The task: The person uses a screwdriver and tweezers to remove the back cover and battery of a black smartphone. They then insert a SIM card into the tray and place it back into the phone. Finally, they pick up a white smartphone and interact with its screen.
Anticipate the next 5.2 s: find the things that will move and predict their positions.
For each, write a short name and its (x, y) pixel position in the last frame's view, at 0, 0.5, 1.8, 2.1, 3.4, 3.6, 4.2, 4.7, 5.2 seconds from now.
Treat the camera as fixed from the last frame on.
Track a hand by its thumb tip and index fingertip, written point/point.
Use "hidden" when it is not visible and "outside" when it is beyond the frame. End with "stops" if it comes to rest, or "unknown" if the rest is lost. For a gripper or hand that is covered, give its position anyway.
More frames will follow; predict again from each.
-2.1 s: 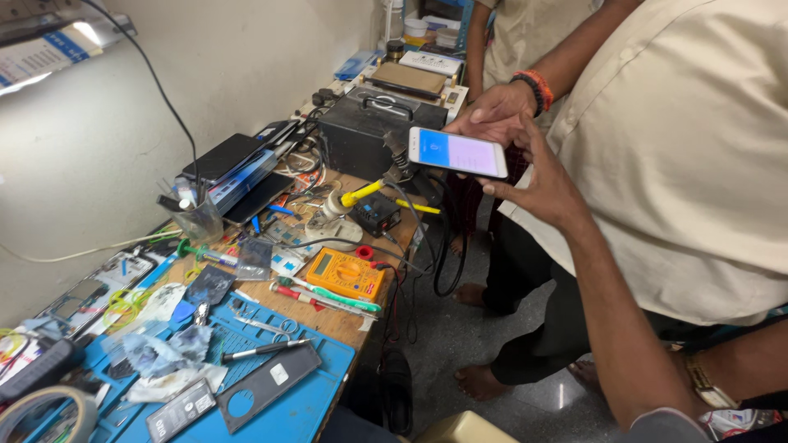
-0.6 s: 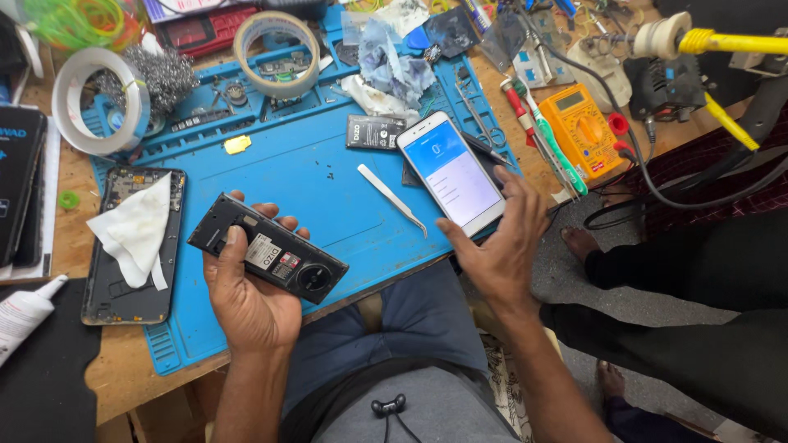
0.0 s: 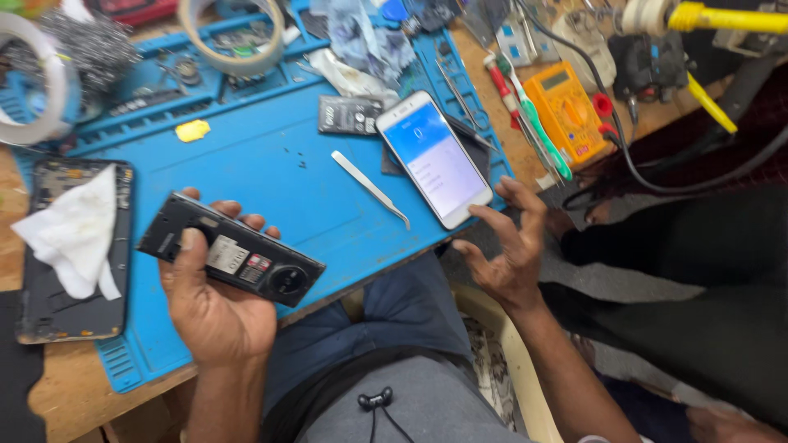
white smartphone: (435, 159) (435, 159) outside outside hidden hidden hidden hidden hidden
black phone with open back: (232, 249) (234, 250) hidden hidden hidden hidden (294, 210) (293, 238) (297, 247)
right hand: (453, 243)/(477, 206) (445, 235)/(498, 184) outside outside outside outside (518, 176)/(521, 152) (487, 138)/(488, 116) (407, 212)/(399, 176)

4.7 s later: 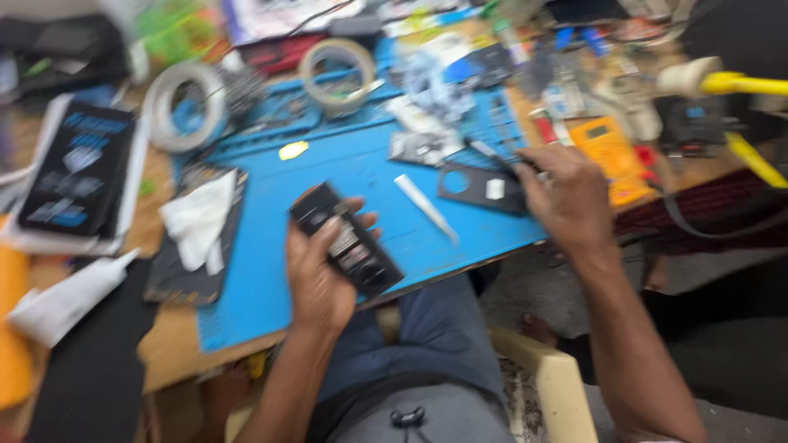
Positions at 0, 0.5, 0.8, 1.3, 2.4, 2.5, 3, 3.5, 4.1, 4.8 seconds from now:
curved silver tweezers: (426, 207) (419, 207) (484, 173) (436, 226) (403, 250) (402, 242) (399, 242) (403, 237) (439, 249) (413, 285)
left hand: (339, 225)/(326, 194) (339, 223)/(329, 196) (340, 223)/(334, 199) (341, 220)/(333, 197) (333, 229)/(328, 208) (335, 227)/(330, 205) (339, 229)/(336, 207) (350, 235)/(343, 210) (333, 228)/(328, 200) (286, 232)/(313, 197)
right hand: (520, 171)/(522, 152) (444, 232)/(440, 201) (487, 208)/(490, 165) (404, 225)/(408, 208) (380, 229)/(383, 207) (383, 228)/(382, 207) (379, 228)/(376, 215) (378, 220)/(379, 214) (425, 223)/(409, 222) (397, 264)/(395, 245)

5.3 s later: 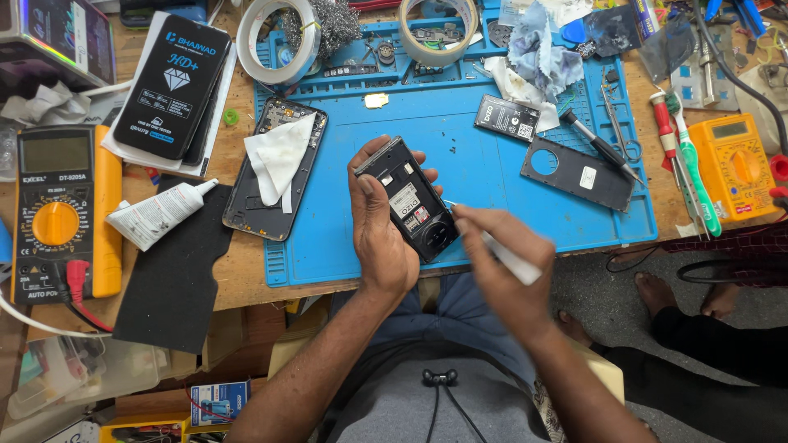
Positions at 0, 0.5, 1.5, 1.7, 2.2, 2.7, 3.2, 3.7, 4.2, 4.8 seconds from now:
black phone with open back: (408, 199) (399, 195) (433, 209) (443, 223) (436, 210) (441, 212) stops
curved silver tweezers: (495, 246) (525, 245) (541, 163) (524, 148) (522, 223) (499, 240) (497, 240) (490, 246) (498, 241) (548, 235)
red and white SIM card: (421, 214) (411, 206) (450, 207) (454, 219) (437, 200) stops
left hand: (358, 179)/(386, 142) (320, 172)/(362, 123) (335, 206)/(405, 164) (383, 209)/(451, 172) (434, 211)/(429, 159) (439, 213)/(430, 166) (439, 213)/(432, 166) (438, 214)/(432, 166) (442, 212)/(435, 165) (437, 209)/(433, 159)
right hand: (463, 226)/(461, 208) (490, 227)/(487, 208) (493, 175)/(510, 138) (485, 147)/(490, 107) (496, 213)/(489, 196) (464, 225)/(467, 205) (465, 227)/(464, 206) (464, 231)/(457, 215) (467, 229)/(464, 207) (502, 211)/(493, 205)

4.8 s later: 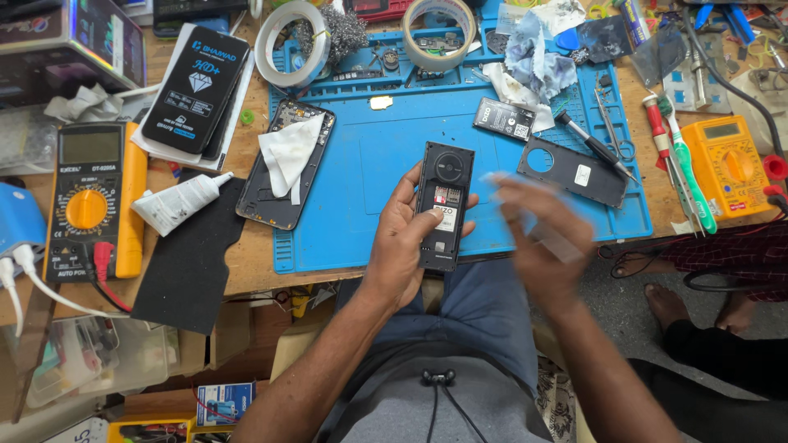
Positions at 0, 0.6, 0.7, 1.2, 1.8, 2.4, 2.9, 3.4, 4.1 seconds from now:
black phone with open back: (443, 207) (431, 201) (432, 198) (430, 198) (432, 199) (430, 201) (390, 196) (399, 187) (410, 189)
curved silver tweezers: (542, 229) (443, 235) (441, 233) (441, 246) (446, 238) hidden hidden hidden hidden
red and white SIM card: (441, 194) (436, 194) (435, 194) (430, 193) (431, 201) (432, 209) (464, 185) (493, 164) (493, 164)
left hand: (437, 205)/(435, 160) (403, 183)/(422, 149) (405, 184)/(423, 151) (406, 187)/(420, 151) (406, 187)/(421, 150) (403, 186)/(417, 147) (353, 181)/(384, 146) (369, 178)/(383, 138) (380, 178)/(394, 135)
right hand: (499, 206)/(489, 200) (419, 237)/(430, 186) (419, 238)/(429, 189) (423, 244)/(434, 200) (418, 240)/(433, 193) (431, 216)/(434, 196) (491, 163)/(498, 149) (415, 262)/(409, 223) (426, 260)/(427, 219)

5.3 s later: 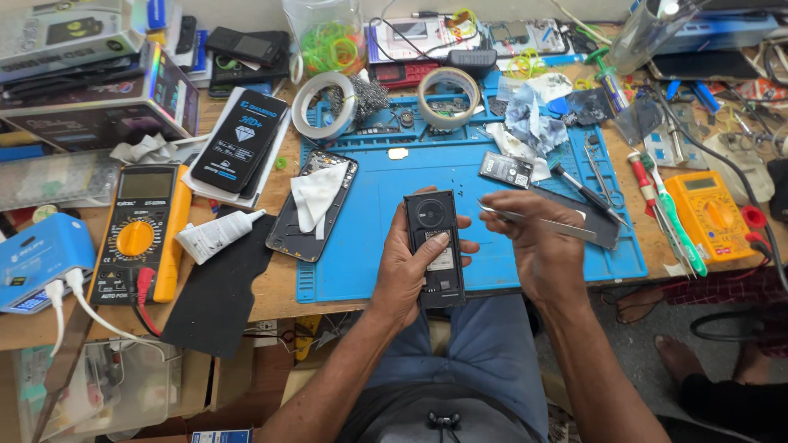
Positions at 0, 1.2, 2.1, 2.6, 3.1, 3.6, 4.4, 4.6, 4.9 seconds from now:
black phone with open back: (435, 249) (445, 250) (445, 259) (441, 257) (442, 254) (446, 256) (455, 268) stops
curved silver tweezers: (542, 224) (520, 238) (530, 241) (514, 258) (502, 269) (528, 251) (541, 217) (539, 215) (550, 210)
left hand: (445, 234)/(436, 196) (456, 239)/(448, 217) (455, 244)/(446, 214) (452, 241)/(439, 212) (453, 241)/(439, 216) (455, 245)/(446, 216) (467, 257)/(464, 227) stops
right hand: (536, 202)/(499, 207) (487, 222)/(488, 209) (499, 227)/(496, 213) (480, 237)/(479, 225) (468, 232)/(474, 221) (492, 234)/(487, 229) (497, 219)/(494, 209) (495, 218)/(492, 207) (512, 208)/(505, 204)

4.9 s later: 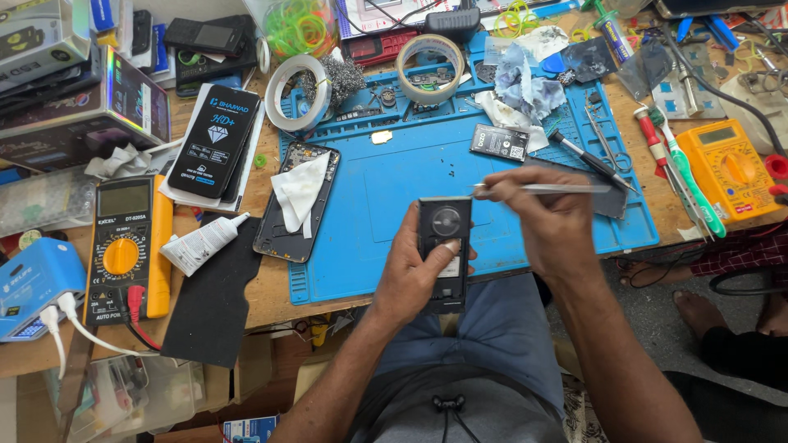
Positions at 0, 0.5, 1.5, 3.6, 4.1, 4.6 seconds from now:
black phone with open back: (445, 255) (403, 245) (400, 247) hidden (416, 247) (406, 248)
curved silver tweezers: (544, 188) (501, 220) stops
black precision screwdriver: (593, 161) (580, 163) (471, 214) hidden (454, 212) (461, 213)
left hand: (454, 244)/(449, 210) (422, 245)/(433, 201) (427, 275)/(418, 223) (482, 208)/(488, 169) (452, 240)/(457, 171) (420, 230)/(427, 193)
right hand: (502, 189)/(494, 185) (559, 178)/(578, 161) (467, 228)/(480, 175) (460, 228)/(463, 185) (450, 231)/(446, 183) (457, 233)/(458, 177)

